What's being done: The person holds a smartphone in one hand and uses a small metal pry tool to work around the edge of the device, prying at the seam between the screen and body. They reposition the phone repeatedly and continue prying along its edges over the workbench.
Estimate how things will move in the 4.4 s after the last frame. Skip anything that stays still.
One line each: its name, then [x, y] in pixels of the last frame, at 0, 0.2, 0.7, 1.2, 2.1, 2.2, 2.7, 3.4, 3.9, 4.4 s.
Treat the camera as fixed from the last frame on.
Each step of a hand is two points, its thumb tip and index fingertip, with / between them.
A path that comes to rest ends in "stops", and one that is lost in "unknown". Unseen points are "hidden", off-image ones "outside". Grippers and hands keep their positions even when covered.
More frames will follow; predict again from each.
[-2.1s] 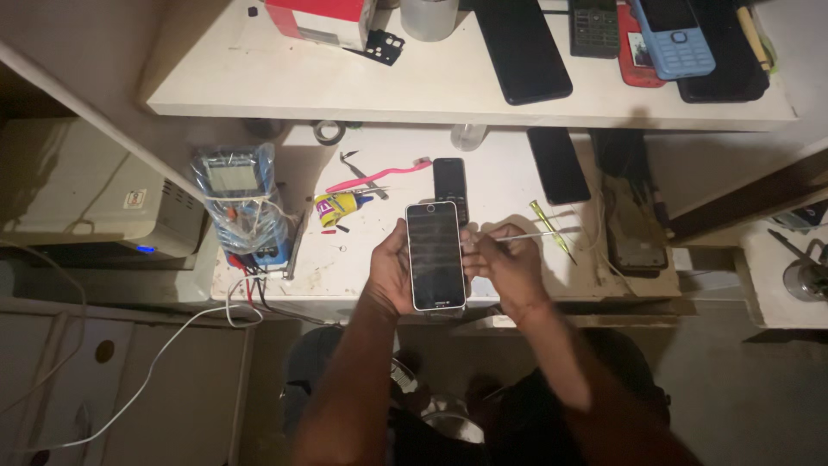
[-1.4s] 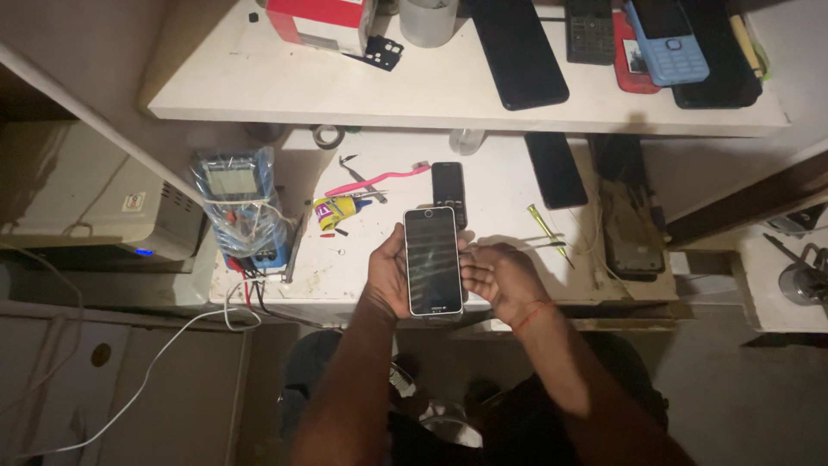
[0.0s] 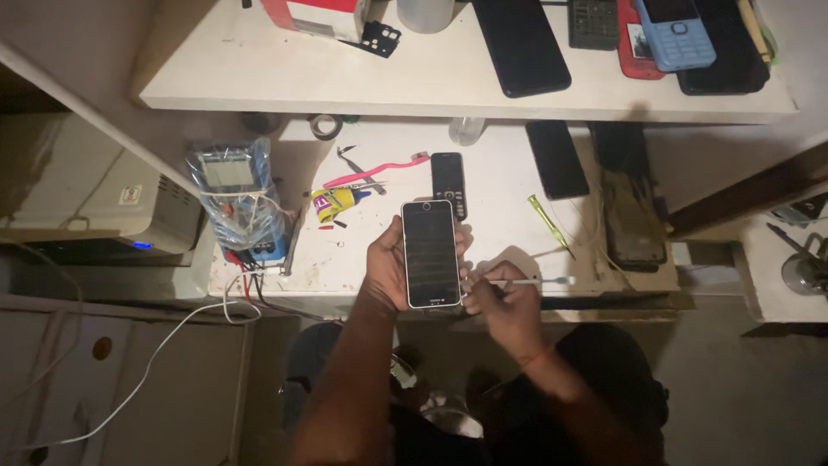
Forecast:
thin metal pry tool: [517, 282] [505, 282] [514, 276] [506, 287] [516, 284] [517, 289] [513, 290] [517, 277] [507, 273] [503, 257]

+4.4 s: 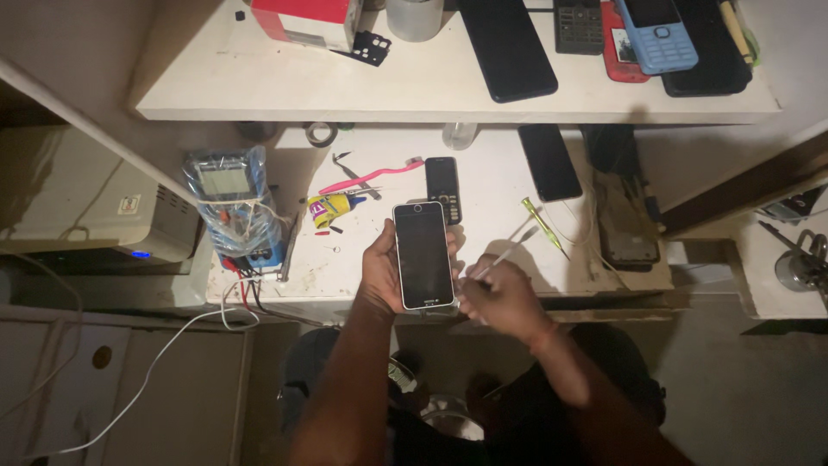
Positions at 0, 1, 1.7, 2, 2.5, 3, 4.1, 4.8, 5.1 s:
thin metal pry tool: [499, 259] [505, 263] [507, 270] [509, 269] [508, 255] [509, 254] [502, 255] [513, 289] [500, 283]

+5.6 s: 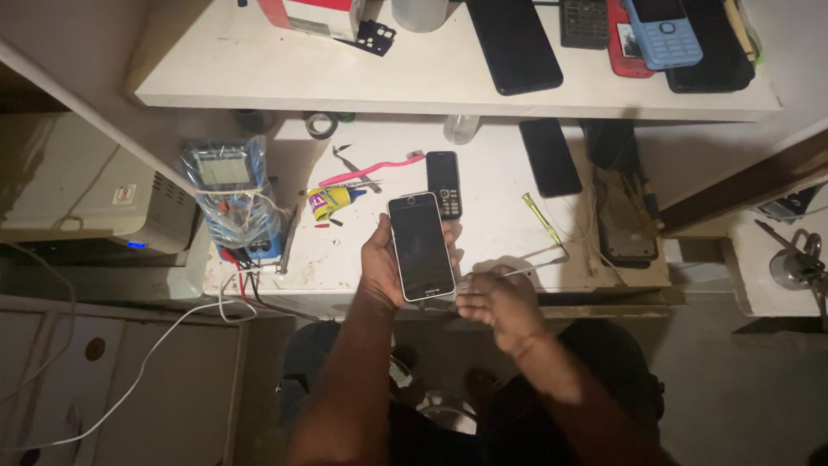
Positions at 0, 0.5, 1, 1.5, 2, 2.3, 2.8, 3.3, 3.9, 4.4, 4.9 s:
thin metal pry tool: [514, 272] [511, 267] [509, 294] [513, 298] [509, 297] [518, 292] [505, 297] [509, 298] [504, 304] [517, 287] [489, 282]
left hand: [380, 208]/[442, 213] [379, 208]/[437, 210] [375, 211]/[443, 221] [369, 215]/[434, 209] [355, 215]/[426, 206] [366, 213]/[426, 206] [369, 214]/[429, 211] [376, 215]/[426, 209] stops
right hand: [472, 279]/[471, 279] [468, 276]/[475, 274] [460, 280]/[460, 291] [473, 280]/[471, 278] [464, 277]/[466, 284] [469, 274]/[467, 274] [466, 273]/[467, 283] [463, 273]/[465, 278] [463, 273]/[462, 277] [464, 269]/[460, 273] [456, 269]/[460, 275]

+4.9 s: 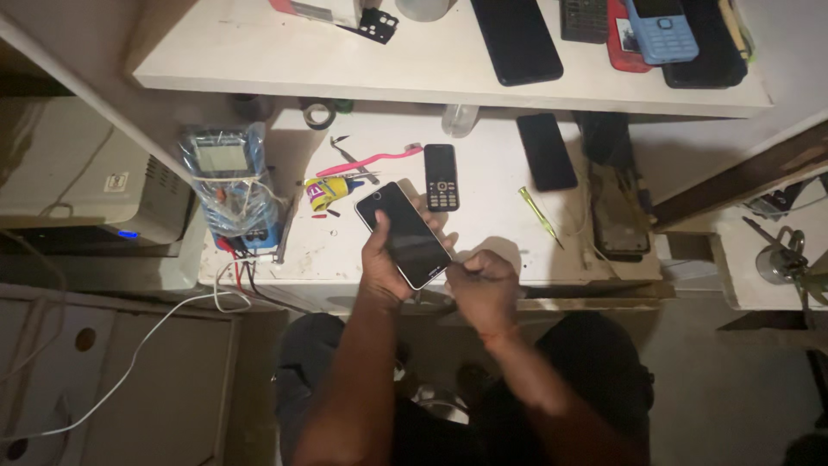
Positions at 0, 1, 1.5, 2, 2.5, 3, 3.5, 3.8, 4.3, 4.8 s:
thin metal pry tool: [484, 276] [488, 299] [470, 307] [506, 287] [492, 297] [506, 285] [492, 301] [484, 302] [504, 294] [496, 265]
left hand: [375, 210]/[420, 200] [360, 207]/[420, 194] [356, 211]/[410, 195] [356, 207]/[417, 191] [360, 209]/[416, 195] [362, 208]/[420, 194] [366, 208]/[419, 195] stops
right hand: [451, 263]/[455, 269] [452, 269]/[455, 278] [451, 269]/[449, 274] [457, 261]/[453, 271] [449, 269]/[446, 283] [452, 268]/[447, 281] [444, 272]/[439, 285] [444, 268]/[437, 283] [450, 269]/[443, 285] [448, 264]/[449, 284]

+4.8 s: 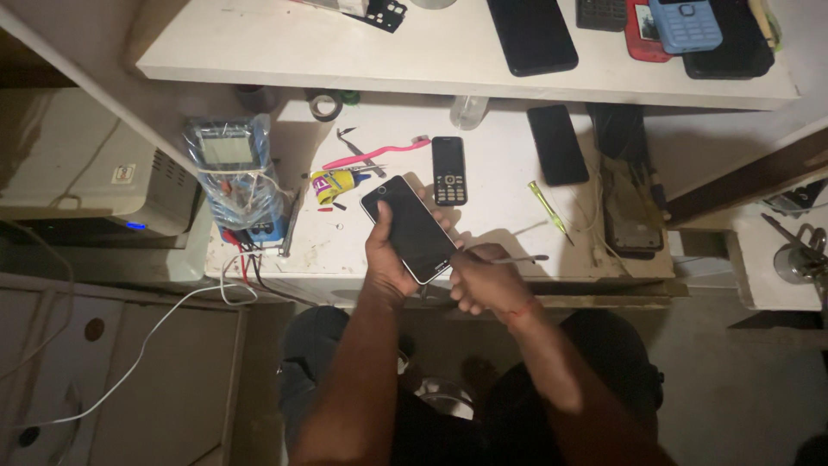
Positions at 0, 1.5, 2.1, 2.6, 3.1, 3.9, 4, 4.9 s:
black-screen smartphone with white rim: [409, 229] [433, 234] [432, 232] [423, 229] [427, 234] [452, 210] [455, 213] [450, 220]
thin metal pry tool: [503, 260] [439, 147] [458, 145] [499, 220] [494, 195] stops
left hand: [377, 203]/[423, 192] [381, 193]/[455, 211] [377, 195]/[454, 201] [366, 197]/[437, 194] [378, 207]/[433, 207] [423, 213]/[436, 217] [425, 218]/[439, 220] [433, 234]/[439, 223]
right hand: [455, 259]/[456, 279] [431, 154]/[445, 169] [451, 167]/[445, 182] [486, 217]/[500, 224] [481, 237]/[482, 229] [481, 205]/[480, 179] [478, 207]/[479, 179] [482, 207]/[479, 191]

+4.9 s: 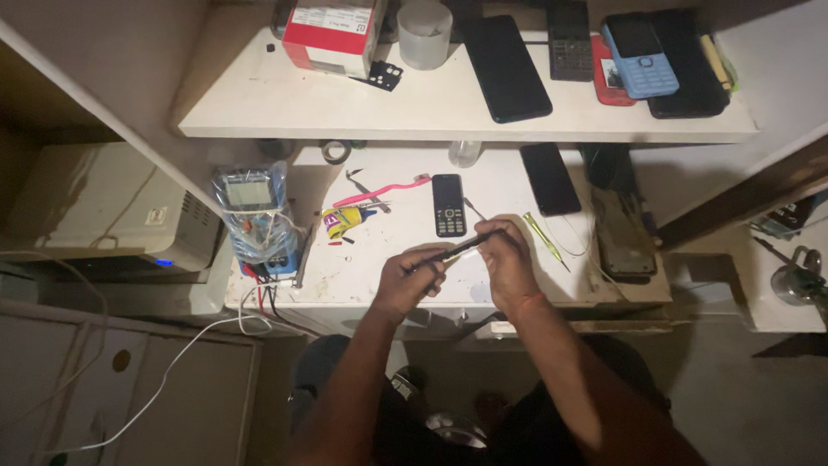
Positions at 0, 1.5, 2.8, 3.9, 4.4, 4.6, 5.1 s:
left hand: [439, 265]/[444, 254] [449, 272]/[446, 263] [437, 259]/[442, 267] [437, 257]/[444, 263] [438, 256]/[445, 263] [437, 259]/[445, 263] [424, 251]/[438, 245]
right hand: [484, 238]/[481, 223] [505, 238]/[488, 229] [506, 241]/[493, 228] [509, 239]/[495, 227] [510, 234]/[493, 224] [512, 236]/[498, 224] [506, 239]/[499, 222]

